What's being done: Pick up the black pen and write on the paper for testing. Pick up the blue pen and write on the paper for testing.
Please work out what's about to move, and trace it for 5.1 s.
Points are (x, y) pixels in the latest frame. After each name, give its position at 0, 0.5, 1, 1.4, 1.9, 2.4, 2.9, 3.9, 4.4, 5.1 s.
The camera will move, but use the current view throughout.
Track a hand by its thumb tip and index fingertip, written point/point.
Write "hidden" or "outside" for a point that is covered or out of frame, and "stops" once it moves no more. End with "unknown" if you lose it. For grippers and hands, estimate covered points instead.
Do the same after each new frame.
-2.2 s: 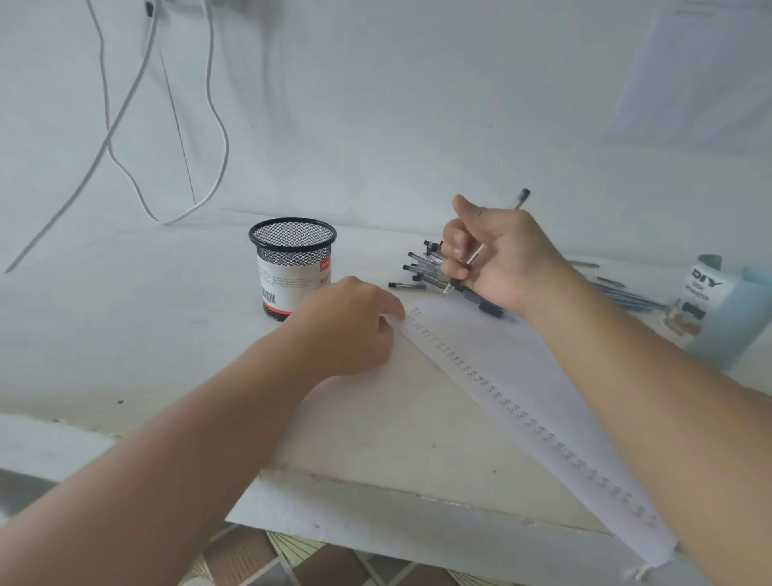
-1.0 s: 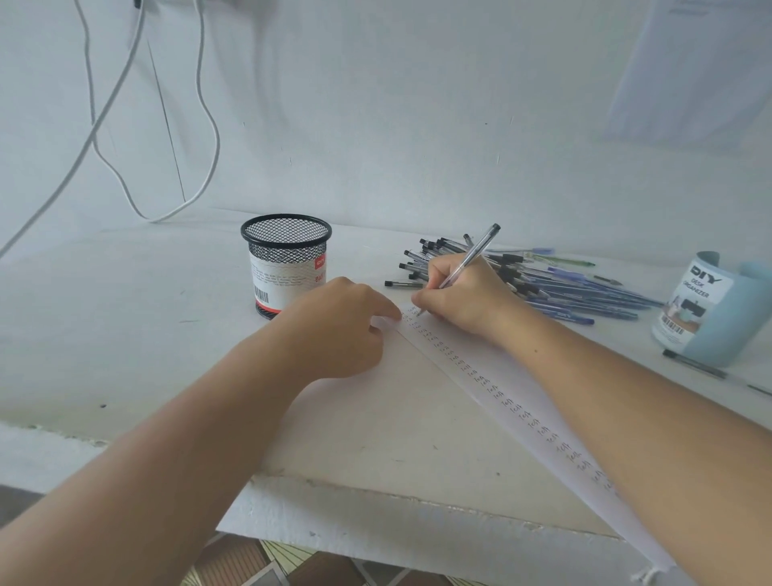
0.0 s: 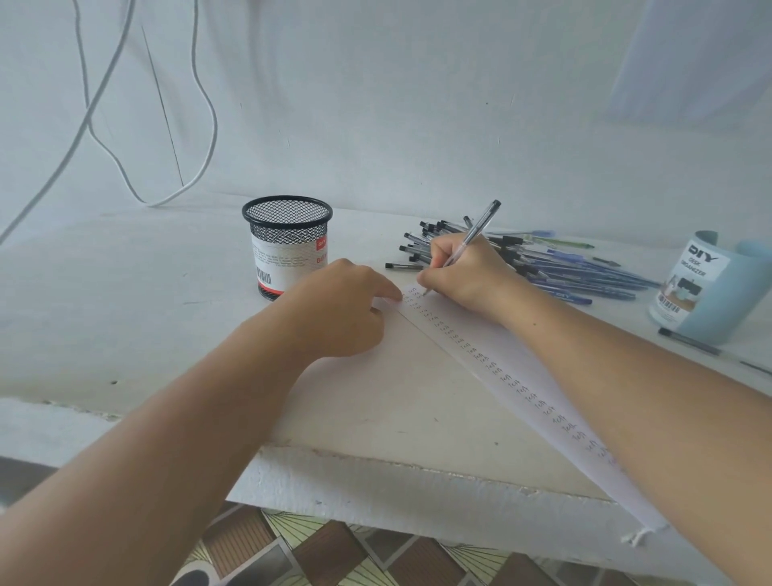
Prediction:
black pen with clear barrel: (463, 246) (534, 212) (496, 227) (470, 211) hidden hidden hidden hidden hidden hidden
bunch of black pens: (449, 242) (449, 242) (449, 242) (449, 242) (459, 244) (457, 246) (449, 245) (410, 244) (401, 245) (428, 248)
white sheet of paper: (533, 377) (533, 377) (533, 377) (533, 377) (533, 377) (533, 377) (533, 377) (523, 364) (523, 361) (570, 369)
left hand: (366, 301)/(412, 287) (363, 302)/(407, 295) (385, 284)/(403, 292) (374, 288)/(405, 294) (373, 282)/(407, 293) (374, 283)/(408, 291) (377, 281)/(408, 289) (436, 311)/(435, 293) (432, 308)/(435, 292) (434, 312)/(424, 290)
right hand: (427, 278)/(443, 274) (513, 181)/(516, 175) (512, 231)/(488, 233) (490, 219)/(468, 215) (443, 246)/(465, 214) (433, 265)/(448, 219) (428, 257)/(429, 217) (377, 250)/(378, 213) (370, 235)/(378, 212) (555, 311)/(551, 302)

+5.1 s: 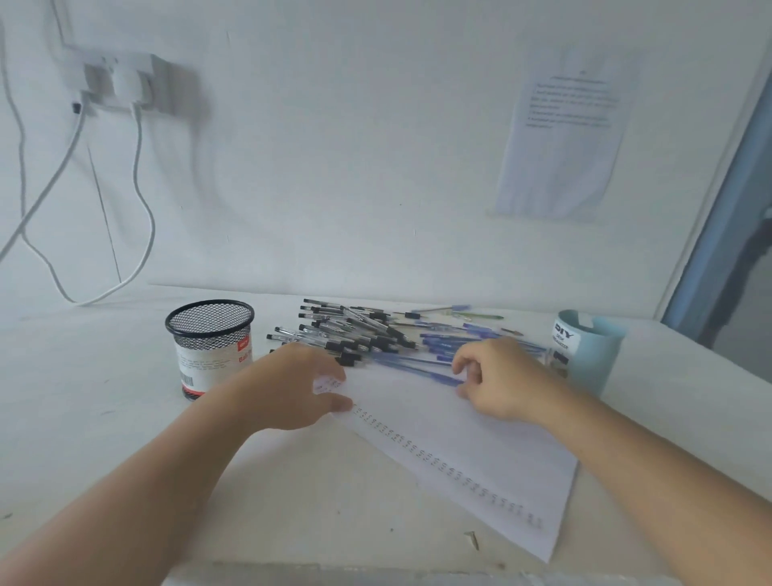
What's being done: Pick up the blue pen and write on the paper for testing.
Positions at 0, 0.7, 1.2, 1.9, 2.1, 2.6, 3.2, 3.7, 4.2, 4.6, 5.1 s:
black pen with clear barrel: hidden hidden hidden (605, 428) (576, 402) (366, 327) hidden hidden hidden hidden hidden
blue click pen: (422, 372) (422, 372) (422, 372) (422, 372) (422, 372) (432, 377) (443, 382) (451, 311) (414, 278) (424, 313) (412, 325)
white sheet of paper: (473, 441) (479, 458) stops
left hand: (351, 399)/(346, 376) (358, 421)/(349, 394) (362, 411)/(355, 392) (363, 409)/(357, 397) (355, 406)/(352, 396) (344, 393)/(345, 389) (342, 393)/(344, 377) (340, 389)/(350, 368) stops
right hand: (459, 386)/(456, 378) (466, 381)/(455, 384) (503, 379)/(496, 380) (599, 418)/(602, 398) (583, 397)/(580, 388) (376, 328)/(362, 329) (470, 389)/(459, 390) (457, 315)/(434, 315) (416, 273)/(416, 276) (405, 289)/(422, 303) (364, 347)/(379, 341)

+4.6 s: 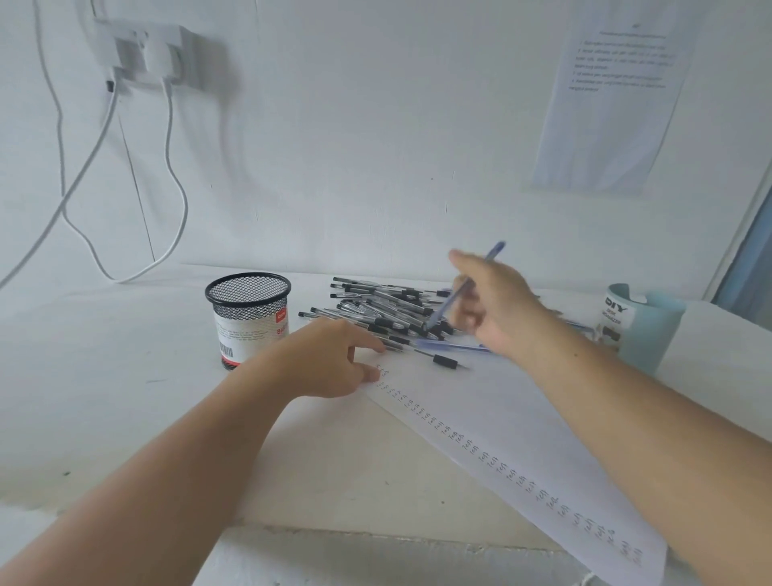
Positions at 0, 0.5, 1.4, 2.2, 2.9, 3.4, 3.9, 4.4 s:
blue click pen: (464, 286) (450, 298) (425, 330) (430, 329) (481, 290) (601, 383) (676, 397) (658, 385)
left hand: (378, 364)/(388, 342) (380, 365)/(388, 342) (379, 372)/(388, 349) (379, 371)/(388, 349) (385, 358)/(385, 350) (398, 359)/(384, 355) (396, 360)/(387, 364) (390, 362)/(387, 357)
right hand: (445, 261)/(464, 274) (402, 321)/(419, 315) (378, 356)/(408, 358) (388, 356)/(417, 354) (475, 266)/(459, 280) (609, 382)/(589, 383) (667, 390)/(637, 382) (658, 375)/(642, 367)

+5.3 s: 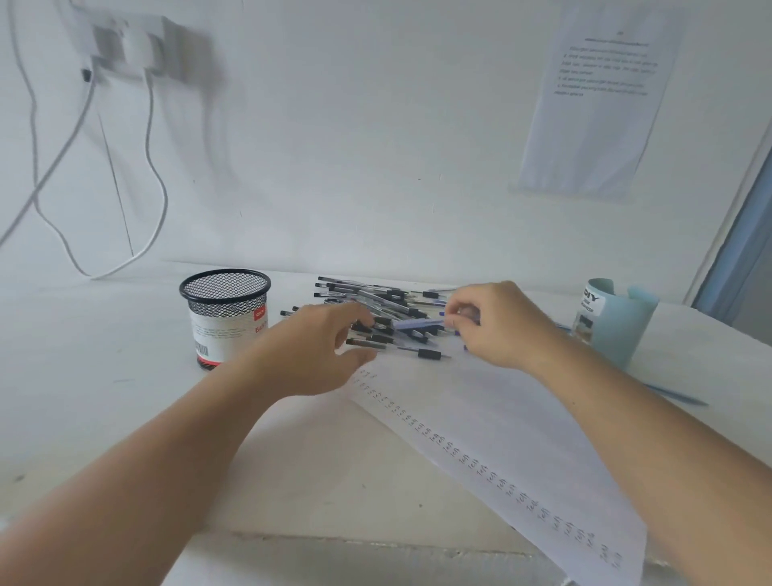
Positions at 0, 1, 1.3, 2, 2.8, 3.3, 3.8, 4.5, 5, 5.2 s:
blue stick pen: (444, 321) (423, 289) (424, 287) (455, 295) (414, 335) (416, 333) (418, 332) (442, 303) (432, 304) (492, 261)
blue pen cap: (411, 324) (392, 303) (395, 302) (359, 327) (352, 346) (353, 346) (352, 347) (379, 324) (387, 317) (460, 298)
left hand: (373, 347)/(373, 323) (386, 308)/(357, 335) (387, 308)/(359, 339) (365, 336)/(356, 350) (333, 351)/(364, 370) (333, 351)/(365, 368) (339, 352)/(363, 368) (369, 322)/(379, 312) (382, 318)/(388, 300) (369, 352)/(378, 319)
right hand: (451, 320)/(450, 326) (408, 283)/(433, 295) (408, 282)/(437, 294) (426, 308)/(419, 306) (373, 363)/(404, 358) (374, 361)/(406, 358) (378, 358)/(407, 355) (406, 308)/(412, 310) (392, 321)/(410, 318) (470, 266)/(469, 272)

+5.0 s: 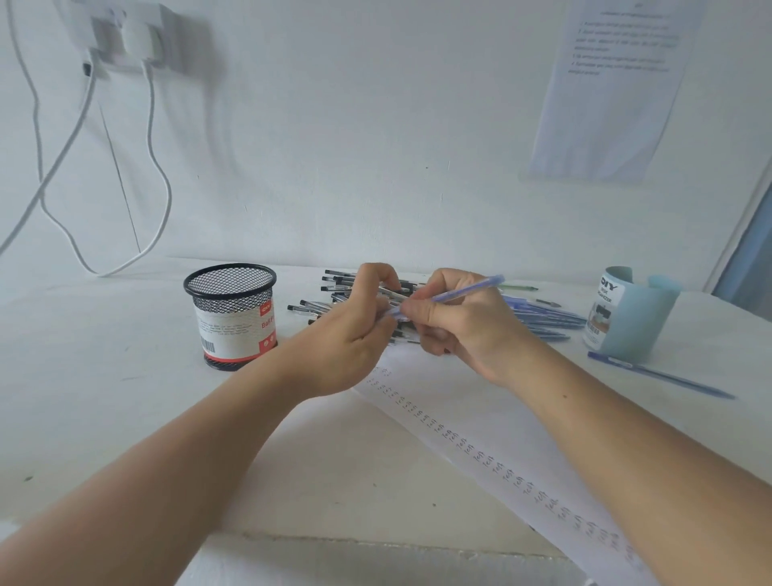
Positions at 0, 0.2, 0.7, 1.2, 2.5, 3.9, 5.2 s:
blue stick pen: (444, 296) (506, 250) (611, 367) hidden (605, 366) stops
blue pen cap: (396, 311) (472, 290) hidden hidden hidden hidden hidden
blue click pen: (524, 341) (524, 341) (524, 341) (518, 340) (431, 328) (435, 329) (676, 358)
left hand: (390, 312)/(396, 293) (378, 347)/(386, 313) (363, 362)/(366, 362) (356, 360)/(359, 361) (361, 359)/(370, 361) (350, 355)/(370, 363) (354, 352)/(353, 362)
right hand: (402, 314)/(420, 311) (481, 256)/(481, 262) (610, 367)/(597, 363) (519, 340)/(503, 342) (382, 357)/(408, 349) (389, 354)/(419, 350) (642, 352)/(608, 341)

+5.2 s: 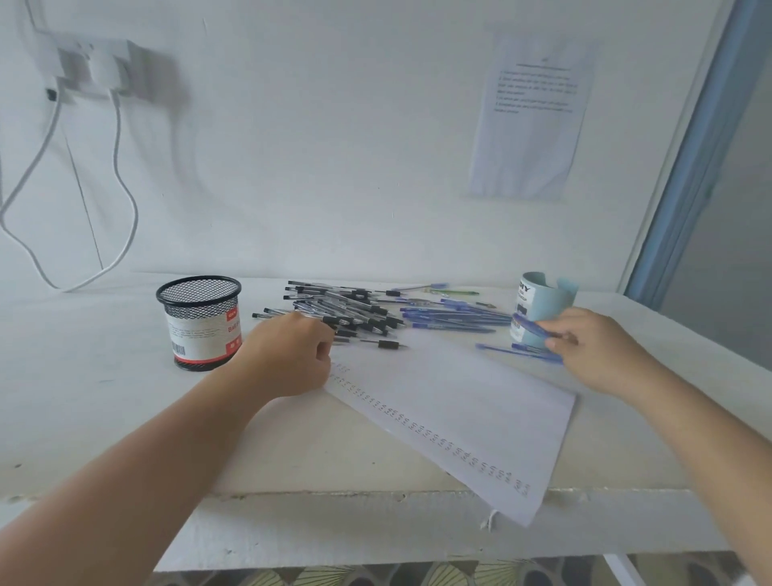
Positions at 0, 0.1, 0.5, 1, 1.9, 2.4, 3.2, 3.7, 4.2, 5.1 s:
blue click pen: (557, 340) (557, 351) (542, 360) hidden hidden (515, 358) stops
blue click pen: (452, 327) (452, 327) (452, 327) (445, 326) (403, 286) (357, 325) (380, 328) (382, 327) (383, 327) (439, 304)
right hand: (547, 340)/(522, 332) (555, 356)/(540, 343) (537, 354)/(528, 349) (441, 328)/(425, 323) (374, 229)/(380, 280) (366, 279)/(346, 335) (339, 358)/(361, 353) (342, 356)/(365, 353) (343, 356)/(367, 352) (424, 298)/(417, 274)

